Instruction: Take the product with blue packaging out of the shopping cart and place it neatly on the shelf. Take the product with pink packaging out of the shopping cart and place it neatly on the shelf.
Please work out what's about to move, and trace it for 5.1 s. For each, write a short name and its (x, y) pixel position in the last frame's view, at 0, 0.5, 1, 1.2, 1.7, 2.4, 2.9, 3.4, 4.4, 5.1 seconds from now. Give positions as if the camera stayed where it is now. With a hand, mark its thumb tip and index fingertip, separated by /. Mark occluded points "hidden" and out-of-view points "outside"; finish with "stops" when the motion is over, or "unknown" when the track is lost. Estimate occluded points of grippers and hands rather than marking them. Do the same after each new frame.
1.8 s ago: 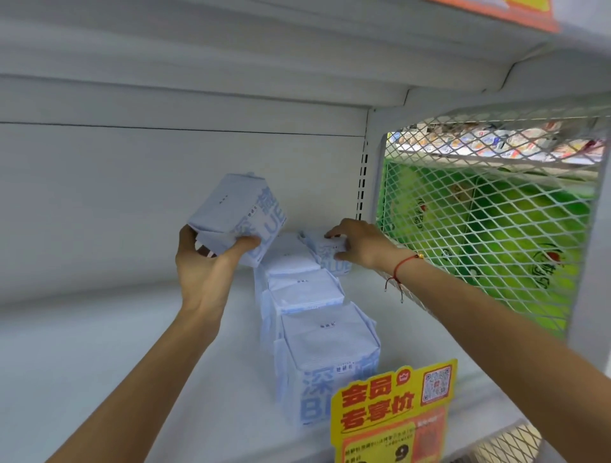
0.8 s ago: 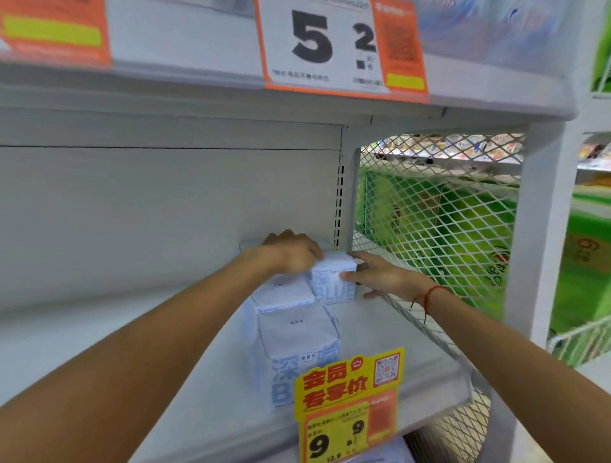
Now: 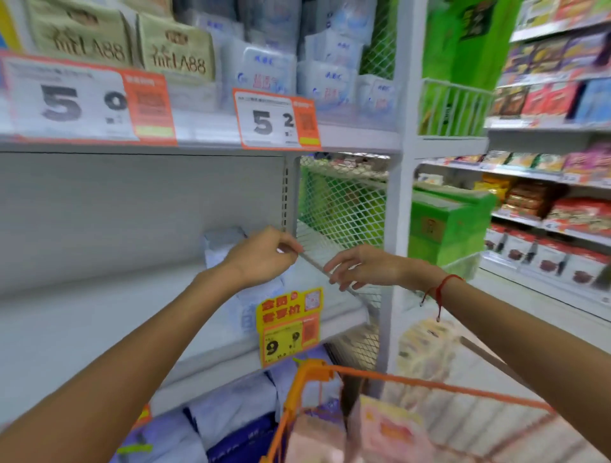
pale blue soft pack: hidden outside outside outside (322, 246) (325, 226) (300, 270) (295, 265) stops
pink and yellow pack: hidden hidden hidden hidden hidden hidden hidden hidden outside (260, 374)
left hand: (292, 254)/(306, 254) outside outside outside (292, 247)/(337, 265) (326, 224)/(308, 210) (297, 268)/(293, 240) (283, 242)/(295, 241) (342, 440)/(331, 447) (265, 406)/(227, 368)
right hand: (339, 278)/(327, 275) outside outside (593, 403)/outside (329, 247)/(321, 249) (316, 250)/(324, 205) (304, 277)/(292, 253) (342, 278)/(328, 268) outside/(393, 405) unknown

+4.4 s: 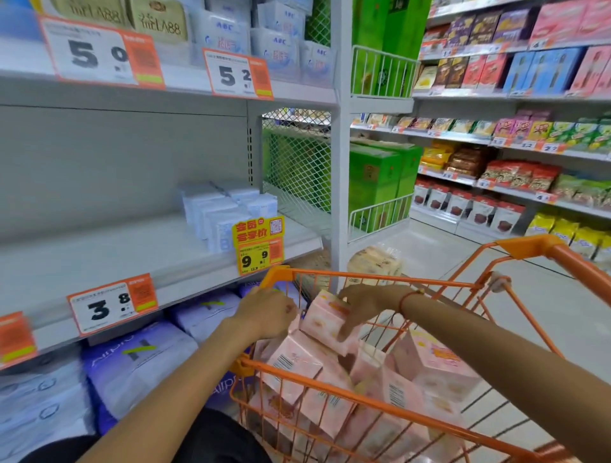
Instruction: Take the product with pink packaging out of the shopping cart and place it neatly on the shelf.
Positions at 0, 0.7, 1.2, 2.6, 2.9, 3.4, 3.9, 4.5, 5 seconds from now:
pink and yellow pack: (329, 322) (205, 268) (58, 252) (10, 204) outside (21, 208) (77, 191) (62, 193) (62, 193)
pink and yellow pack: hidden hidden (284, 269) (112, 233) (105, 226) (114, 243) (126, 235) (109, 224) (87, 220)
left hand: (295, 305)/(289, 315) (240, 271)/(212, 256) (170, 252)/(175, 245) (61, 246)/(61, 236) (38, 243)/(34, 231) (72, 232)/(42, 216) (118, 214)/(112, 198) (77, 199)/(82, 205) (90, 214)/(103, 196)

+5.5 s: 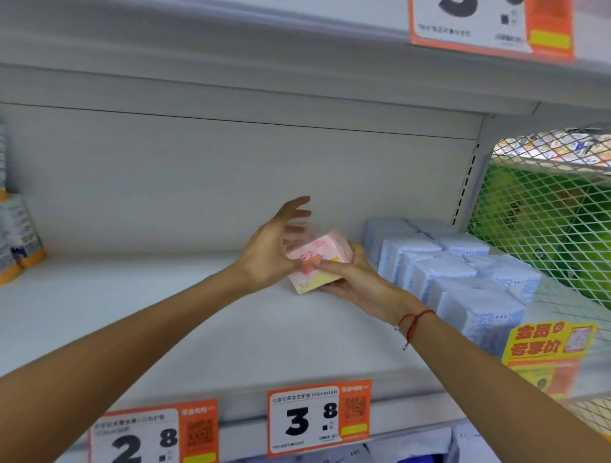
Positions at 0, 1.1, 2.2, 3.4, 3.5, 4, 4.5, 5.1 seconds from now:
pink and yellow pack: (320, 262) (298, 258) (303, 263) stops
pink and yellow pack: hidden hidden hidden (539, 353) (485, 310) (225, 308) (256, 301) (256, 301)
pink and yellow pack: hidden hidden outside hidden hidden (383, 255) (349, 212) (374, 245)
left hand: (310, 266)/(306, 200) (291, 269)/(262, 245) outside (594, 386)/(601, 382) (523, 333)/(536, 326) (262, 283)/(239, 257) (339, 224)/(351, 239) (344, 278)/(329, 214)
right hand: (311, 267)/(331, 245) (313, 271)/(333, 238) outside unknown

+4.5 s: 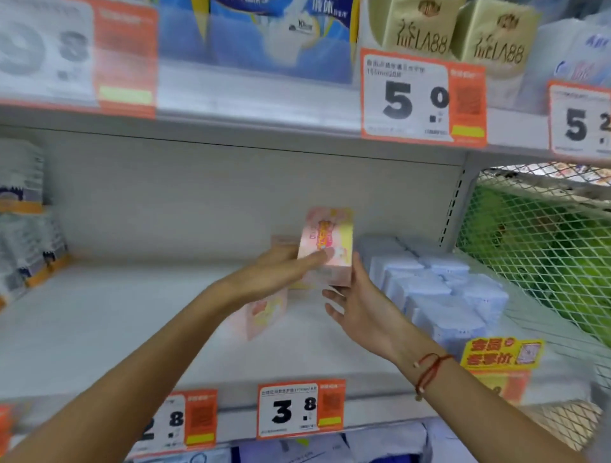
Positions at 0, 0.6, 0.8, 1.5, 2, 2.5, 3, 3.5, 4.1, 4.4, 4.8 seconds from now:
pink and yellow pack: (258, 311) (258, 311) (258, 311) (258, 311) (258, 311) (258, 302) (332, 258) (346, 257) (333, 272) (329, 272) (338, 269)
pink and yellow pack: (327, 245) (351, 268) (347, 240) (327, 255) (327, 254) (331, 246) stops
left hand: (325, 249)/(334, 261) (330, 292)/(322, 234) (312, 272)/(301, 237) (299, 259)/(289, 248) (311, 255)/(303, 234) (259, 316)/(228, 298) (287, 252)/(299, 270) (348, 250)/(334, 234) (286, 268)/(294, 248) (285, 262)/(296, 246) (324, 268)/(326, 246)
right hand: (350, 254)/(321, 260) (352, 271)/(352, 240) (351, 244)/(352, 218) (328, 257)/(328, 239) (329, 262)/(329, 239) (280, 317)/(272, 275) (359, 253)/(321, 253) (339, 265)/(341, 225) (336, 271)/(329, 250) (336, 273)/(329, 252) (370, 285)/(365, 266)

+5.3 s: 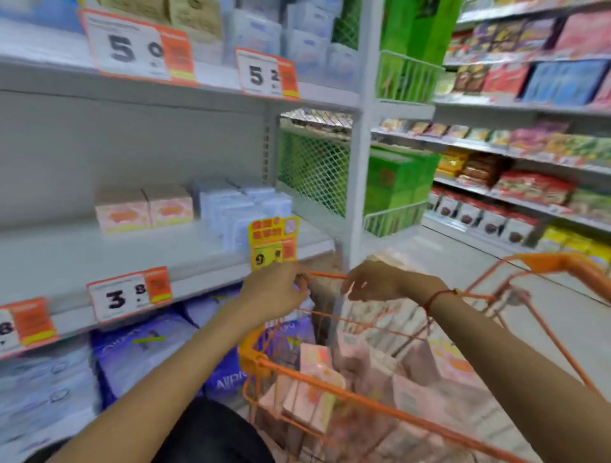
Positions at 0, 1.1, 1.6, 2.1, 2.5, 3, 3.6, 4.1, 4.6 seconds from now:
pink and yellow pack: hidden (363, 298) (300, 229) (144, 190) (132, 234) (105, 231) (102, 233) (117, 216) (125, 219)
pink and yellow pack: hidden hidden (376, 321) (229, 211) (183, 202) (177, 227) (167, 217) (164, 215) hidden
left hand: (305, 288)/(313, 280) (373, 314)/(362, 296) (298, 238)/(305, 238) (133, 188)/(120, 178) (118, 225)/(100, 209) (87, 222)/(55, 206) (83, 225)/(53, 206) (72, 193)/(92, 219) (82, 215)/(85, 214)
right hand: (353, 295)/(345, 295) (396, 311)/(399, 334) (378, 314)/(385, 298) (234, 209)/(235, 197) (177, 199)/(188, 182) (177, 234)/(158, 206) (168, 220)/(162, 201) (134, 197)/(128, 187) (114, 184)/(112, 192)

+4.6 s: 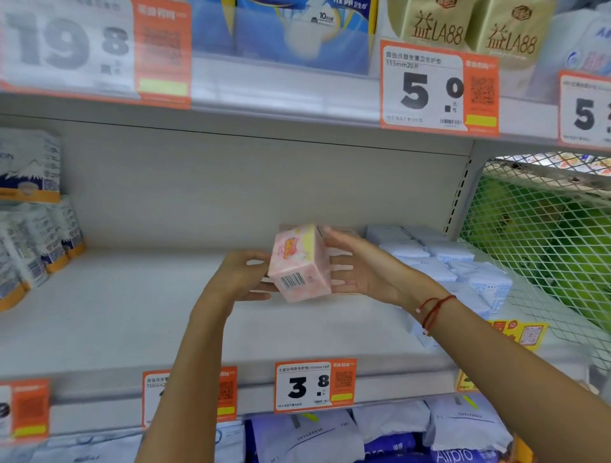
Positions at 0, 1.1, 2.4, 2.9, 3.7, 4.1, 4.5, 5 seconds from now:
pink and yellow pack: (301, 263) (297, 287) (298, 265) stops
pink and yellow pack: hidden hidden hidden outside outside outside outside (565, 405)
left hand: (278, 266)/(280, 265) (284, 278)/(302, 255) (366, 289)/(371, 269) (568, 456)/(589, 458) outside outside outside (569, 371)/(508, 327)
right hand: (317, 240)/(309, 245) (365, 275)/(350, 255) (426, 307)/(413, 291) outside outside outside outside outside

